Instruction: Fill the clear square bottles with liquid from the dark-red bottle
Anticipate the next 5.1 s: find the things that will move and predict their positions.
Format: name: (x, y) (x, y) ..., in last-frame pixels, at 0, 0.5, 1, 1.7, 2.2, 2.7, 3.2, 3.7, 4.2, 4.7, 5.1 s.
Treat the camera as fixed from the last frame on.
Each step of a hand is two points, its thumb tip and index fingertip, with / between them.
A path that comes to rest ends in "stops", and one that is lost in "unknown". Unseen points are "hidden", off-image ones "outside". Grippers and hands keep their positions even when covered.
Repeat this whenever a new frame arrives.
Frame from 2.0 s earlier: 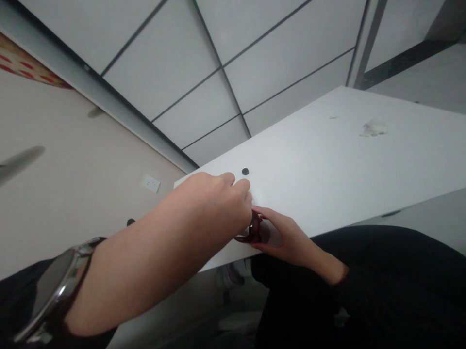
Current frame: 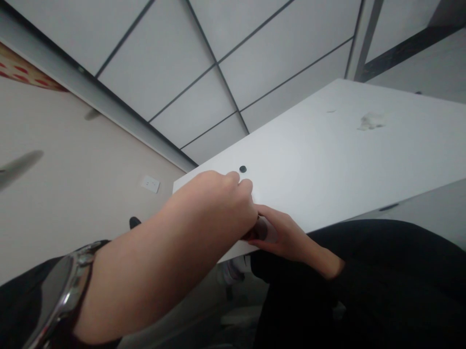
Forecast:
clear square glass bottle: hidden (211, 215) (212, 223) (209, 218) (205, 216) (199, 214) hidden hidden hidden hidden hidden
clear square glass bottle: (240, 198) (240, 198) (240, 198) (240, 198) (240, 196) (214, 200) (203, 217) (210, 232) (212, 234) (210, 230) (210, 228)
dark-red bottle: (257, 229) (245, 225) (245, 225) (258, 225) (261, 219) (258, 220) (259, 219) (256, 220) (254, 225) stops
right hand: (248, 240)/(242, 209) (249, 240)/(244, 207) (253, 238)/(244, 209) (262, 236)/(257, 207) (262, 231)/(256, 202) (260, 232)/(252, 203) (262, 232)/(256, 205) (259, 233)/(251, 204) (257, 239)/(248, 211) stops

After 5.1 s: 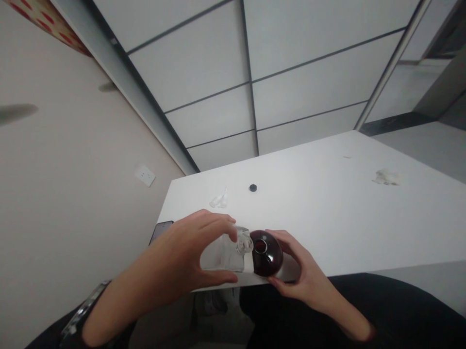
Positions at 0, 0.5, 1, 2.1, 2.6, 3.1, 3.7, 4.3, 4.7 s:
clear square glass bottle: (225, 251) (230, 248) (230, 248) (231, 249) (232, 250) (234, 248) (235, 247) stops
left hand: (231, 273)/(234, 243) (235, 274)/(241, 246) (232, 272)/(243, 247) (230, 269)/(243, 243) (232, 269)/(244, 243) (235, 266)/(245, 244) (231, 267)/(244, 245) (233, 268)/(247, 246) (233, 268)/(249, 245)

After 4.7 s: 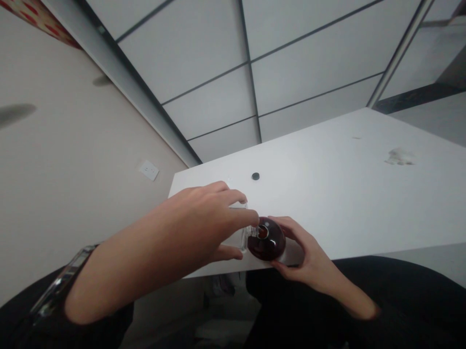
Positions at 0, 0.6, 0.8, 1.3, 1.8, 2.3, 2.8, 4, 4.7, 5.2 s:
dark-red bottle: (269, 240) (268, 240) (269, 240) (269, 240) (269, 241) (270, 242) (270, 242) (274, 246) stops
left hand: (234, 253)/(249, 231) (235, 251)/(251, 231) (236, 248)/(252, 230) (238, 246)/(250, 230) (237, 246)/(251, 222) (235, 231)/(258, 219) (241, 236)/(257, 218) (242, 226)/(267, 216) (252, 222)/(267, 218) (255, 225)/(267, 223)

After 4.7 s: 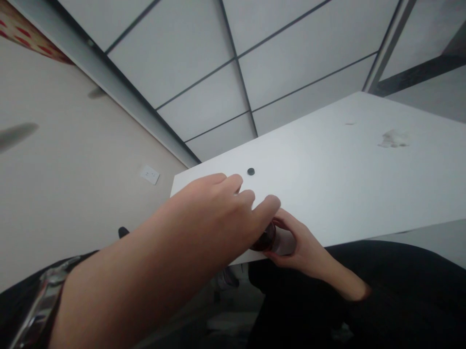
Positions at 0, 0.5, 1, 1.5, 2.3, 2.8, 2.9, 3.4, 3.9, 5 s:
dark-red bottle: (270, 238) (270, 238) (269, 239) (268, 237) (274, 241) (272, 241) (271, 241) (268, 239) (272, 240) (258, 232)
left hand: (238, 215)/(253, 211) (241, 218)/(252, 215) (244, 214)/(251, 219) (248, 220)/(261, 213) (254, 219)/(266, 223) (248, 227)/(265, 225) (246, 228)/(264, 223) (243, 221)/(265, 219) (259, 222)/(274, 217) (217, 210)/(220, 174)

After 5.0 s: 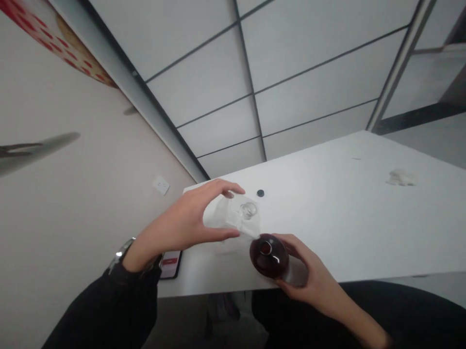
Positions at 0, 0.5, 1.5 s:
clear square glass bottle: (239, 215) (248, 224) (251, 218)
left hand: (238, 230)/(243, 196) (252, 236)/(248, 206) (254, 230)/(247, 206)

